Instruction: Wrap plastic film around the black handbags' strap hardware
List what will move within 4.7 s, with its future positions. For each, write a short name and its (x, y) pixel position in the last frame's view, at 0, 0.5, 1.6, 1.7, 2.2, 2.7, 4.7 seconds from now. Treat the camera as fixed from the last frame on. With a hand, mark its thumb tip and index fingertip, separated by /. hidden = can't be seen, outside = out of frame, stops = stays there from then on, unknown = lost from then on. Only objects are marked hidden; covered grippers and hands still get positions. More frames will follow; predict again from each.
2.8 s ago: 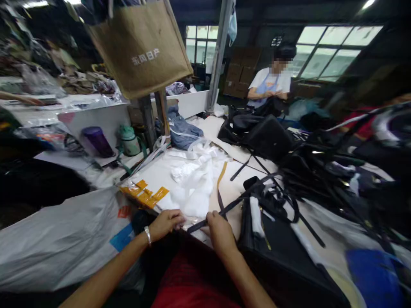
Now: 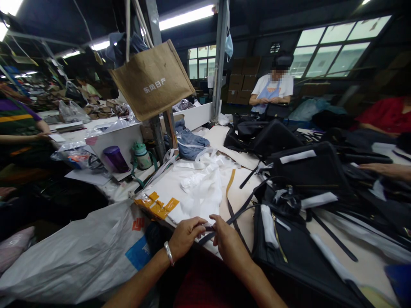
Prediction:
translucent plastic film sleeve: (207, 226) (204, 227) (222, 212) (224, 211) (222, 205) (217, 227) (227, 262)
black handbag straps: (236, 221) (223, 223) (237, 226) (238, 227) (230, 211) (229, 226) (231, 252)
left hand: (205, 227)/(209, 227) (205, 224)/(204, 230) (223, 218)/(222, 218) (224, 217)/(225, 214) (221, 207)/(220, 204) (214, 231)/(214, 227) (220, 257)/(221, 264)
right hand: (219, 234)/(210, 217) (227, 226)/(222, 226) (228, 223)/(221, 215) (228, 221)/(221, 214) (227, 209)/(226, 213) (225, 231)/(223, 235) (171, 222)/(171, 213)

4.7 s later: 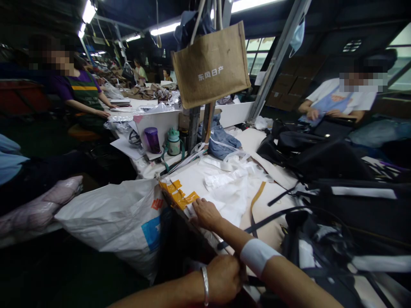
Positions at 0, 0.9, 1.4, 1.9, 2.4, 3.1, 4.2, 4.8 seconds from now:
translucent plastic film sleeve: (249, 289) (227, 240) (235, 244) (239, 247) (236, 250) (233, 248) (235, 248) (240, 243)
black handbag straps: (256, 281) (252, 253) (263, 259) (261, 258) (258, 257) (249, 249) (256, 241) (256, 243)
left hand: (242, 279)/(241, 288) (232, 247)/(234, 251) (236, 247)/(240, 251) (239, 248)/(239, 253) (236, 243)/(235, 246) (234, 239)/(232, 243) (235, 240)/(235, 246) (239, 238)/(239, 244)
right hand: (192, 218)/(193, 208) (226, 211)/(226, 214) (249, 244)/(248, 242) (245, 236)/(250, 236) (234, 234)/(241, 237) (245, 242)/(241, 234) (273, 238)/(271, 236) (265, 239)/(262, 236)

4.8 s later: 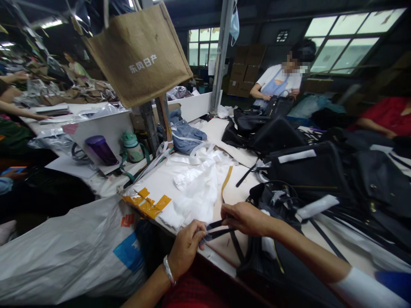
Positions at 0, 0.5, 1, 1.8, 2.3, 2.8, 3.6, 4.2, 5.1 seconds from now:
translucent plastic film sleeve: (205, 234) (207, 230) (217, 225) (232, 229) (245, 224) (240, 223) (215, 235) (218, 242) (230, 229)
black handbag straps: (220, 228) (220, 226) (229, 223) (244, 229) (253, 226) (246, 224) (233, 228) (226, 240) (238, 223)
left hand: (204, 230)/(206, 235) (203, 227)/(208, 227) (215, 228)/(223, 225) (232, 223)/(231, 228) (245, 224)/(246, 230) (242, 223)/(243, 226) (188, 262)/(183, 255) (220, 251)/(220, 240) (227, 223)/(225, 226)
right hand: (226, 222)/(225, 220) (229, 221)/(228, 219) (238, 221)/(238, 221) (255, 226)/(253, 226) (254, 227)/(247, 220) (248, 233)/(238, 217) (247, 222)/(248, 224) (228, 242)/(226, 238) (240, 221)/(236, 216)

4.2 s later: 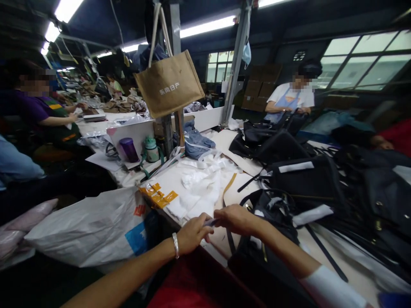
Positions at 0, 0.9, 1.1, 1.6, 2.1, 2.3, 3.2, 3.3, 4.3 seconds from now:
translucent plastic film sleeve: (212, 223) (223, 217) (225, 212) (226, 204) (232, 202) (230, 204) (234, 221) (238, 223) (241, 219)
black handbag straps: (218, 222) (231, 213) (233, 209) (237, 202) (250, 206) (247, 199) (250, 216) (251, 219) (254, 219)
left hand: (212, 228)/(214, 223) (221, 211)/(219, 214) (223, 208)/(221, 212) (221, 206)/(221, 210) (226, 204)/(227, 206) (225, 208)/(226, 212) (230, 219)/(229, 225) (234, 221)/(232, 227) (239, 215)/(237, 221)
right hand: (220, 224)/(219, 223) (233, 212)/(231, 209) (236, 211)/(234, 210) (238, 203)/(232, 190) (260, 196)/(255, 196) (262, 195)/(260, 196) (262, 210)/(260, 214) (258, 211)/(255, 215) (258, 216)/(252, 214)

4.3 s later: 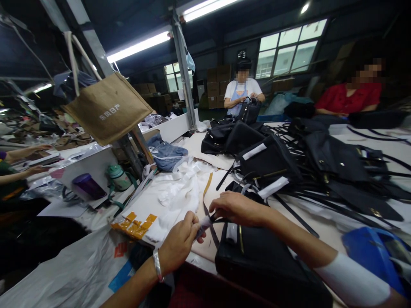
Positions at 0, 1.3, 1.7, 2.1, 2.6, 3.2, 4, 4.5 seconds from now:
translucent plastic film sleeve: (204, 223) (204, 222) (204, 219) (208, 219) (211, 213) (223, 207) (233, 205) (237, 200)
black handbag straps: (216, 219) (217, 211) (219, 206) (218, 205) (223, 204) (231, 205) (239, 200) (245, 195)
left hand: (199, 222)/(200, 228) (203, 216)/(201, 225) (202, 214)/(201, 224) (203, 212)/(202, 222) (207, 209)/(206, 217) (218, 203)/(217, 210) (229, 201)/(228, 205) (235, 199)/(233, 203)
right hand: (220, 214)/(216, 214) (227, 216)/(223, 216) (227, 211)/(223, 211) (220, 214)/(219, 215) (230, 194)/(226, 195) (231, 201)/(228, 201) (243, 204)/(239, 201) (253, 200)/(246, 197)

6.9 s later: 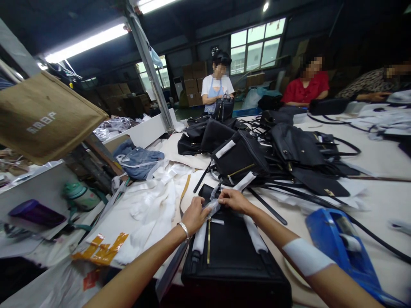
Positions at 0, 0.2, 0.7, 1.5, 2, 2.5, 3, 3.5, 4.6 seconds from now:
translucent plastic film sleeve: (213, 207) (209, 212) (201, 216) (195, 218) (204, 221) (203, 222) (202, 215) (203, 207) (189, 207)
black handbag straps: (215, 197) (213, 206) (205, 213) (198, 217) (206, 218) (205, 220) (204, 213) (206, 205) (193, 204)
left hand: (210, 208)/(206, 202) (203, 220)/(199, 218) (185, 236)/(184, 226) (168, 236)/(176, 230) unknown

